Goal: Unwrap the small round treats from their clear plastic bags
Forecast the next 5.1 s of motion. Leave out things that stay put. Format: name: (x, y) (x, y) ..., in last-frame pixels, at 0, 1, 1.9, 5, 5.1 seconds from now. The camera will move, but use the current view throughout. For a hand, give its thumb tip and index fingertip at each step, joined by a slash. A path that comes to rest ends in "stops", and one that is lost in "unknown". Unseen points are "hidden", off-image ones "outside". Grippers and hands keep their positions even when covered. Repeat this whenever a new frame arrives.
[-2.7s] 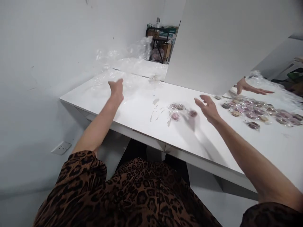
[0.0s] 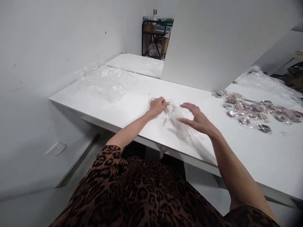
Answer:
clear plastic bag: (171, 112) (177, 116) (166, 118) (99, 55) (94, 56)
bunch of small wrapped round treats: (169, 109) (174, 111) (172, 108) (183, 125) (179, 128)
left hand: (168, 103)/(165, 104) (173, 117)/(177, 104) (175, 107)/(177, 110) (125, 70)/(113, 63) (133, 77)/(121, 67)
right hand: (179, 118)/(180, 106) (201, 97)/(200, 102) (167, 119)/(163, 117) (178, 126)/(180, 118) (174, 133)/(173, 122)

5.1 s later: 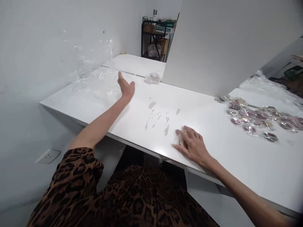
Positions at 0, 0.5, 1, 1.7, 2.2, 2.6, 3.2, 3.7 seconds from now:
bunch of small wrapped round treats: (182, 137) (227, 128) (257, 112) hidden hidden hidden hidden hidden
clear plastic bag: (152, 78) (155, 78) (157, 78) (182, 100) (186, 115) (173, 104) (174, 111) (184, 121)
bunch of small wrapped round treats: hidden hidden hidden (178, 102) (177, 119) (172, 111) (174, 105) (185, 116)
left hand: (132, 81)/(120, 70) (151, 85)/(150, 75) (157, 82)/(156, 75) (169, 99)/(167, 102) unknown
right hand: (177, 143)/(176, 130) (222, 125)/(221, 123) (244, 108)/(249, 97) (179, 111)/(191, 97) (215, 108)/(216, 112) (184, 117)/(190, 101) (196, 106)/(185, 112) (204, 106)/(202, 110)

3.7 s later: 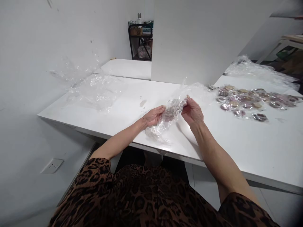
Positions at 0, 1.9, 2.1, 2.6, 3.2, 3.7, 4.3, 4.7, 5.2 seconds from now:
clear plastic bag: (171, 113) (171, 117) (163, 119) (165, 114) (165, 116) (160, 116) (145, 98) (160, 67) (149, 99)
bunch of small wrapped round treats: (172, 109) (178, 104) (174, 106) (176, 106) (172, 105) (176, 111) (158, 118) stops
left hand: (166, 109)/(165, 108) (160, 98)/(164, 98) (163, 91)/(163, 92) (145, 82)/(149, 80) (163, 94)/(163, 96) (160, 81)/(159, 82) (167, 54)/(164, 57) (176, 19)/(177, 27) (160, 79)/(157, 73)
right hand: (186, 97)/(187, 101) (179, 102)/(183, 102) (181, 97)/(180, 102) (178, 104)/(182, 101) (188, 94)/(181, 102) (179, 105)/(186, 104) (192, 102)/(198, 99) (195, 95)/(199, 92) (170, 93)/(167, 90)

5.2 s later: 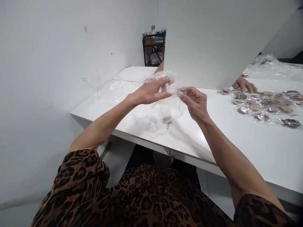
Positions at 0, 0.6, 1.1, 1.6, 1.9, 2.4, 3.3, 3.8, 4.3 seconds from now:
clear plastic bag: (160, 101) (111, 85) (143, 69) stops
bunch of small wrapped round treats: (167, 120) (162, 115) (157, 101) (161, 103) (156, 100) (201, 102) hidden hidden hidden
clear plastic bag: hidden (144, 82) (144, 82) (144, 82) (144, 82) (150, 80) (170, 102) (175, 108) (185, 111)
pink and beige wrapped round treats: hidden hidden (145, 81) (145, 81) hidden hidden (170, 104) (177, 112) (185, 114)
left hand: (170, 82)/(168, 77) (112, 80)/(97, 75) (129, 92)/(129, 96) (145, 98)/(146, 99) (150, 92)/(151, 92) (158, 83)/(152, 78) (172, 98)/(169, 95) (170, 101)/(176, 107) (176, 121)/(183, 113)
right hand: (179, 94)/(177, 91) (161, 118)/(161, 118) (157, 103)/(159, 99) (166, 106)/(166, 106) (154, 103)/(155, 99) (198, 100)/(196, 100) (182, 102)/(183, 101) (193, 88)/(193, 93) (217, 89)/(213, 90)

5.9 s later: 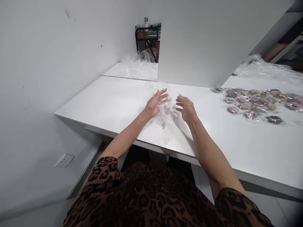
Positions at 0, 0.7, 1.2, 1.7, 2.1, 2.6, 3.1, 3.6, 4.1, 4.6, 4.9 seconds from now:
clear plastic bag: (166, 108) (172, 98) (165, 84) (172, 52) (186, 68) (141, 74) (136, 68) stops
pink and beige wrapped round treats: (166, 110) (172, 107) (170, 113) (173, 117) (173, 117) (173, 117) (173, 117) (167, 123) (213, 107) (260, 97) hidden
left hand: (161, 89)/(167, 90) (168, 62)/(175, 65) (169, 35)/(180, 41) outside (176, 70)/(177, 65) (137, 74)/(136, 75) (131, 90)/(123, 86) (134, 100)/(134, 93) (155, 93)/(151, 85) (155, 95)/(154, 85) (157, 95)/(154, 88)
right hand: (179, 93)/(178, 98) (180, 100)/(183, 100) (191, 93)/(188, 99) (191, 91)/(182, 88) (185, 94)/(182, 91) (180, 96)/(180, 96) (165, 108)/(164, 102) (169, 126)/(167, 120) (207, 103)/(210, 107) (248, 94)/(253, 94) (195, 103)/(198, 101)

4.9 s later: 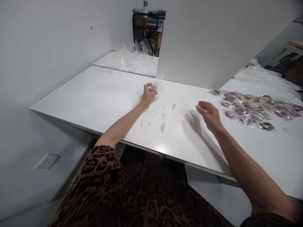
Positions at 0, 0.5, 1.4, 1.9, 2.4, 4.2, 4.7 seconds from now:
clear plastic bag: (154, 87) (170, 102) (159, 102) (169, 100) (165, 116) (164, 83) (160, 70)
golden wrapped round treats: (153, 88) (162, 107) (157, 104) (162, 101) (161, 112) (170, 116) (176, 118)
left hand: (156, 93)/(153, 85) (164, 101)/(159, 94) (160, 103)/(154, 97) (153, 94)/(151, 96) (163, 95)/(160, 96) (171, 44)/(171, 53) outside/(161, 2)
right hand: (197, 106)/(199, 104) (176, 96)/(180, 102) (164, 108)/(169, 98) (191, 98)/(191, 102) (175, 106)/(173, 106) (184, 109)/(188, 108) (178, 114)/(178, 110)

